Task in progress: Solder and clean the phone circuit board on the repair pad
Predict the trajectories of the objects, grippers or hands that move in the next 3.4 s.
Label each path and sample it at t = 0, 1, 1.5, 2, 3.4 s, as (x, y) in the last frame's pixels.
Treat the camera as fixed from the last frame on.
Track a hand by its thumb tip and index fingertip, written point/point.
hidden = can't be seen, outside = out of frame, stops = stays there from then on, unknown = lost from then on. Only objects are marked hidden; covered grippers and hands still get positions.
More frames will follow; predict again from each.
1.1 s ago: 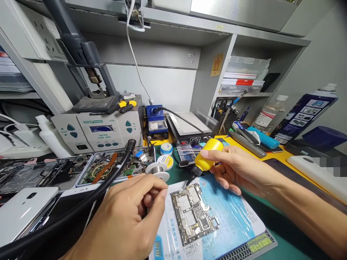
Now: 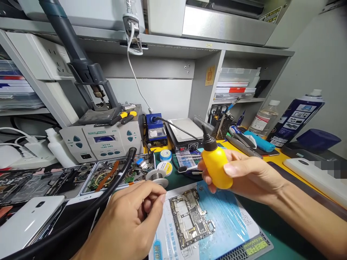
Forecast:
yellow squeeze bottle with black nozzle: (216, 165) (222, 167) (239, 193) stops
right hand: (223, 171)/(206, 160) (226, 180)/(217, 163) (248, 213)/(225, 189) (251, 212)/(225, 194) (252, 215)/(227, 197)

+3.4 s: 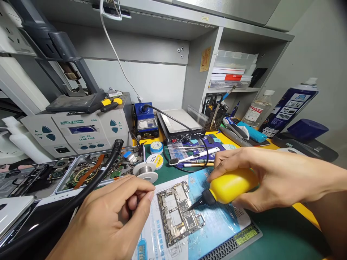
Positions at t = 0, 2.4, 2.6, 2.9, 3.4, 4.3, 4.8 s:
yellow squeeze bottle with black nozzle: (230, 186) hidden (230, 183) (234, 186) (235, 189) (236, 189) (239, 195)

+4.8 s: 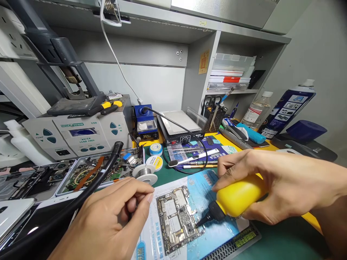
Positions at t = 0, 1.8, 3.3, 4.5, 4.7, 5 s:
yellow squeeze bottle with black nozzle: (237, 196) (233, 128) stops
right hand: (250, 219)/(226, 205) (231, 125)/(233, 125) (195, 181)/(189, 184) (192, 189)/(184, 191) (193, 192)/(185, 190) (192, 192)/(185, 190)

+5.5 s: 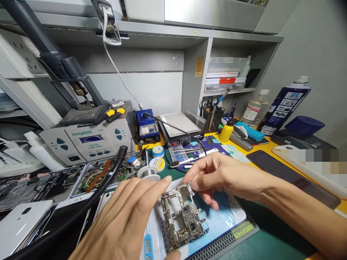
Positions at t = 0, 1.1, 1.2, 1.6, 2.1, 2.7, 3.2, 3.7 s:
left hand: (165, 227)/(170, 177) (164, 229)/(169, 176) (162, 226)/(171, 173) (160, 221)/(172, 170) (165, 237)/(168, 183) (163, 213)/(171, 178) (161, 210)/(166, 176) (161, 218)/(168, 174)
right hand: (192, 188)/(185, 189) (190, 190)/(184, 190) (190, 189)/(184, 190) (189, 189)/(185, 191) (189, 189)/(185, 191) (191, 189)/(184, 191) (190, 187)/(183, 188) (192, 184)/(184, 182)

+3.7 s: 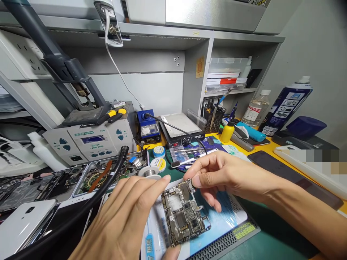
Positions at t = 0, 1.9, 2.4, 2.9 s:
phone circuit board: (184, 212) (165, 184) stops
left hand: (163, 218)/(169, 175) (160, 198)/(142, 171) unknown
right hand: (193, 185)/(185, 182) (183, 179)/(191, 185) (184, 177)/(191, 184) (184, 176)/(190, 184)

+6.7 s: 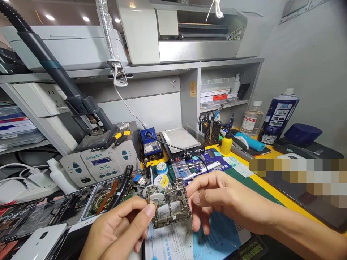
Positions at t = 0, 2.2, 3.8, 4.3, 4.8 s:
phone circuit board: (169, 204) (166, 191) (163, 189) (162, 189) (172, 194)
right hand: (191, 202)/(188, 205) (177, 199)/(177, 203) (175, 208)/(177, 207) (172, 200)/(176, 201) (177, 197)/(190, 207)

